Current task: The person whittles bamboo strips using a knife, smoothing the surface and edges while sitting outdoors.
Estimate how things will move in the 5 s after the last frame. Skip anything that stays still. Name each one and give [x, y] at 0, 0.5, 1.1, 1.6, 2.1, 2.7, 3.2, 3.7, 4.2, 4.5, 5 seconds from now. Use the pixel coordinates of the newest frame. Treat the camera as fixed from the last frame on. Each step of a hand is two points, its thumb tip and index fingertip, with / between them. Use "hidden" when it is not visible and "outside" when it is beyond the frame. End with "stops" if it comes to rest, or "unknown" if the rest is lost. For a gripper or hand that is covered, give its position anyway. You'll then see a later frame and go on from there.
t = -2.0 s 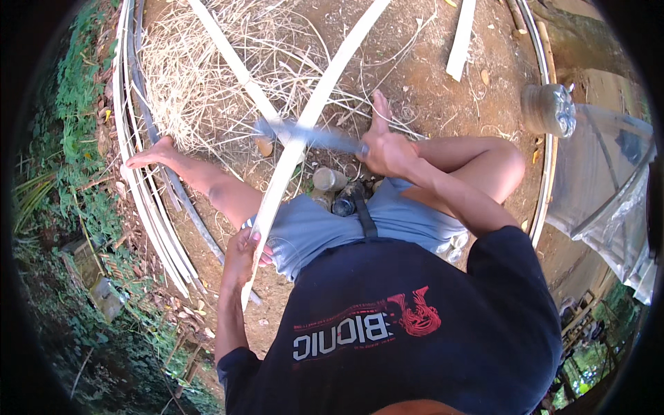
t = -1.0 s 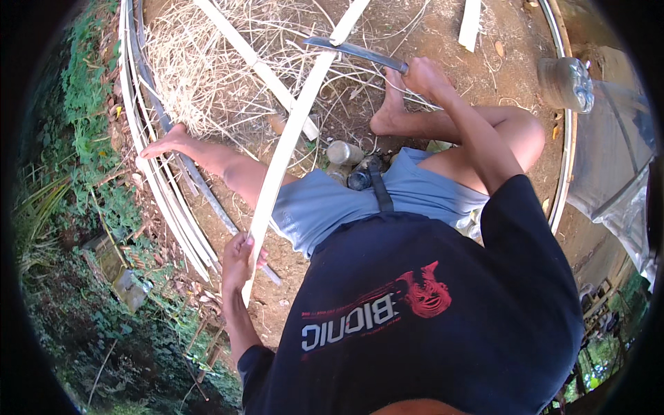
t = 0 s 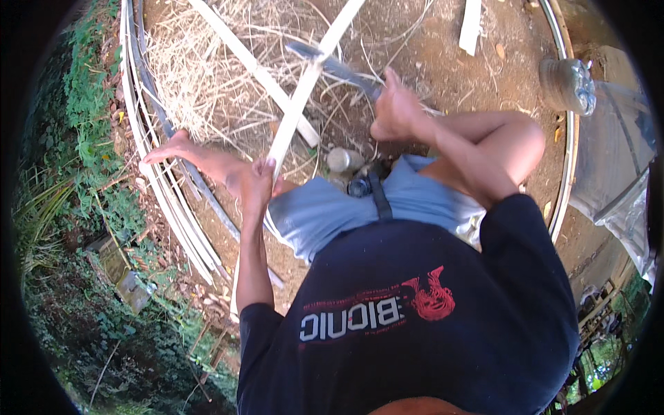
long knife with red handle: [342, 72] [338, 106] [336, 86] [370, 34] [364, 36] [384, 10] [413, 15] [331, 138] [390, 51] [368, 71] [368, 56]
long pale bamboo strip: [287, 127] [287, 131] [287, 116] [290, 114] [293, 111] [297, 106] [311, 118] [303, 148] [301, 140] [297, 139] [292, 134]
left hand: [271, 160]/[274, 166] [256, 203]/[262, 208] [246, 220]/[250, 229] [236, 244]/[240, 251] [236, 252]/[238, 264] [231, 264]/[235, 275] [249, 255]/[243, 267] [284, 196]/[284, 201] [272, 208]/[272, 209] [259, 239]/[259, 242] [244, 256]/[244, 259]
right hand: [385, 104]/[384, 96] [388, 104]/[394, 98] [385, 95]/[389, 89] [406, 63]/[410, 63] [400, 58]/[406, 57] [412, 38]/[413, 40] [408, 36]/[414, 41] [376, 153]/[381, 141] [413, 83]/[417, 82] [403, 88]/[415, 89] [397, 80]/[406, 82]

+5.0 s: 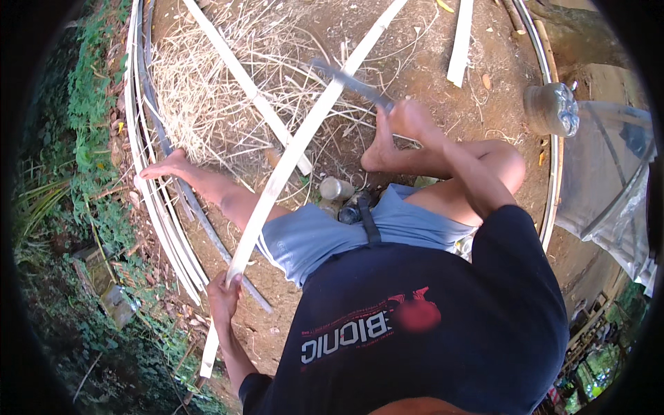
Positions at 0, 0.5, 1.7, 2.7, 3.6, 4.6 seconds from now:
long knife with red handle: [363, 89] [344, 117] [341, 123] [367, 85] [346, 115] [361, 90]
long pale bamboo strip: [288, 161] [286, 164] [311, 157] [293, 166] [296, 170] [291, 176]
left hand: [237, 276]/[237, 279] [228, 297]/[228, 301] [296, 178]/[302, 193] [255, 240]/[263, 253] [264, 253]/[273, 269] [255, 264]/[263, 281]
right hand: [389, 113]/[397, 115] [384, 129]/[385, 124] [374, 138]/[376, 120] [401, 107]/[412, 110] [379, 147]/[381, 123] [394, 117]/[402, 109]

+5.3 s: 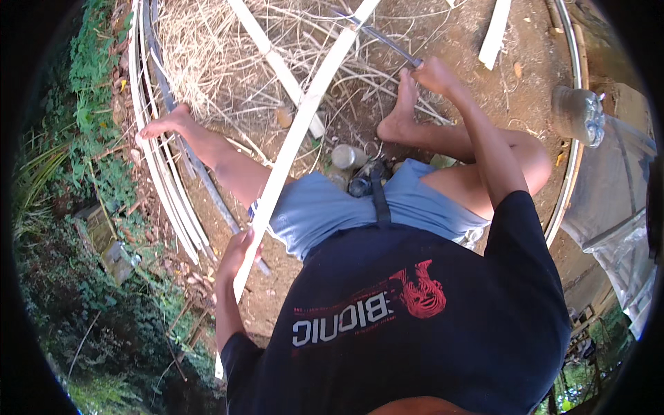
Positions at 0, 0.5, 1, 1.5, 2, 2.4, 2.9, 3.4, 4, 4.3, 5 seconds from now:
long knife with red handle: [387, 43] [389, 54] [388, 54] [345, 143] [360, 100] [347, 142] [361, 87] [373, 94] [355, 133] [357, 96] [388, 63]
long pale bamboo strip: [292, 144] [293, 174] [293, 174] [307, 163] [302, 152] [306, 150] [307, 151] [311, 154] [314, 157] [312, 145] [315, 157]
left hand: [249, 230]/[258, 243] [250, 187]/[237, 182] [261, 192]/[256, 191] [301, 179]/[301, 175] [291, 174]/[297, 177] [297, 171]/[302, 176] [295, 173]/[300, 180] [299, 177]/[304, 182] [298, 193]/[303, 197] [285, 208]/[289, 216] [273, 192]/[265, 186]
right hand: [415, 72]/[423, 76] [411, 82]/[421, 83] [407, 84]/[414, 84] [397, 127]/[409, 113] [399, 135]/[402, 118] [399, 137]/[403, 115] [398, 116]/[409, 101] [423, 105]/[434, 100] [410, 118]/[419, 100] [406, 118]/[406, 95] [417, 93]/[424, 94]

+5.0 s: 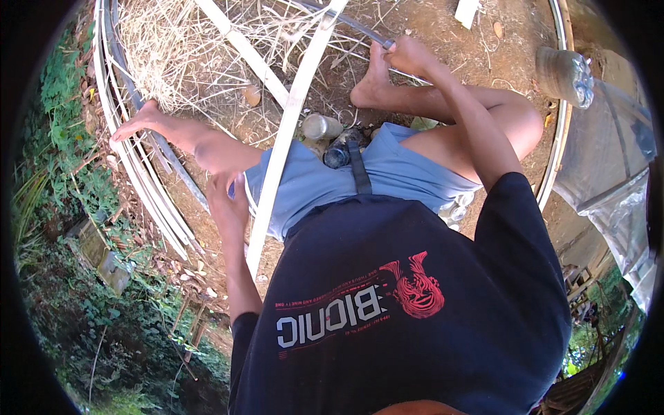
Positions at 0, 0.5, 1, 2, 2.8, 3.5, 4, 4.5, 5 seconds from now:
long knife with red handle: [355, 25] [346, 30] [311, 107] [357, 19] [328, 90] [351, 28] [316, 86] [349, 22] [322, 72]
long pale bamboo strip: [285, 131] [289, 112] [276, 125] [290, 122] [292, 116] [284, 126] [283, 120] [274, 115] [277, 105]
left hand: [244, 173]/[236, 168] [288, 122]/[297, 132] [266, 169]/[275, 183] [250, 195]/[242, 191] [279, 156]/[288, 165] [267, 189]/[278, 201] [262, 201]/[270, 212] [253, 191]/[258, 208] [248, 187]/[254, 201]
right hand: [389, 53]/[397, 54] [374, 63]/[380, 50] [374, 75]/[379, 63] [382, 47]/[391, 57] [371, 85]/[379, 61] [394, 52]/[401, 48] [381, 61]/[383, 51] [385, 47]/[394, 48] [385, 51]/[390, 45]

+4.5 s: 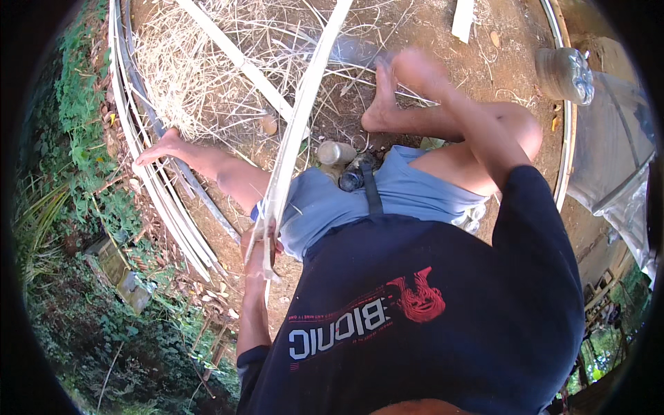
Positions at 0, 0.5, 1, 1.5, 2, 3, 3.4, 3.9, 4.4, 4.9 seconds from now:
long knife with red handle: [355, 52] [334, 100] [320, 132] [317, 127] [372, 40] [356, 80] [357, 64] [328, 102] [337, 134] [342, 69]
long pale bamboo strip: [292, 142] [294, 132] [290, 127] [292, 127] [303, 138] [306, 146] [305, 143] [300, 139] [297, 152] [293, 155]
left hand: [274, 213]/[278, 228] [269, 209]/[275, 222] [263, 212]/[267, 224] [263, 214]/[267, 228] [276, 236]/[275, 250] [297, 176]/[305, 182] [292, 184]/[297, 192] [285, 190]/[292, 201] [286, 202]/[294, 214] [284, 208]/[291, 220]
right hand: [390, 74]/[398, 73] [391, 77]/[395, 70] [382, 91]/[387, 87] [369, 100]/[377, 90] [382, 68]/[390, 79] [384, 105]/[389, 86] [384, 98]/[394, 75] [373, 125]/[376, 115] [379, 116]/[384, 107] [382, 102]/[392, 86]

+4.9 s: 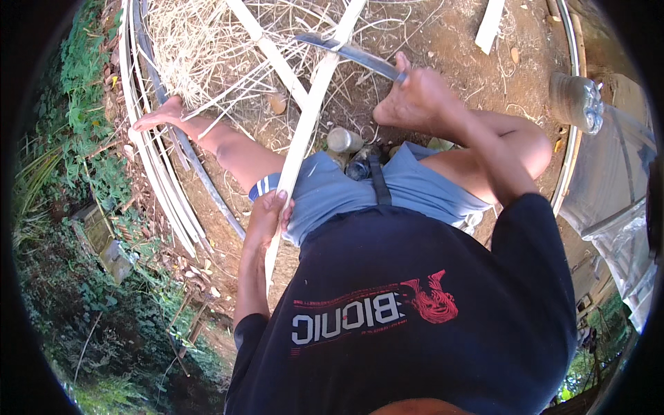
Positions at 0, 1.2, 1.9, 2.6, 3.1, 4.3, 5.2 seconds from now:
long knife with red handle: [361, 58] [363, 57] [372, 65] [373, 53] [350, 98] [388, 46] [341, 86]
long pale bamboo strip: [301, 140] [312, 142] [313, 135] [315, 119] [314, 124] [324, 115] [303, 97]
left hand: [286, 193]/[291, 207] [286, 222]/[293, 232] [282, 247]/[289, 257] [305, 150]/[310, 161] [296, 188]/[301, 203] [278, 234]/[283, 247] [288, 194]/[293, 200]
right hand: [397, 97]/[409, 82] [396, 98]/[404, 82] [401, 83]/[410, 80] [382, 74]/[390, 71] [386, 106]/[393, 91] [440, 54]/[447, 54] [405, 85]/[410, 68]

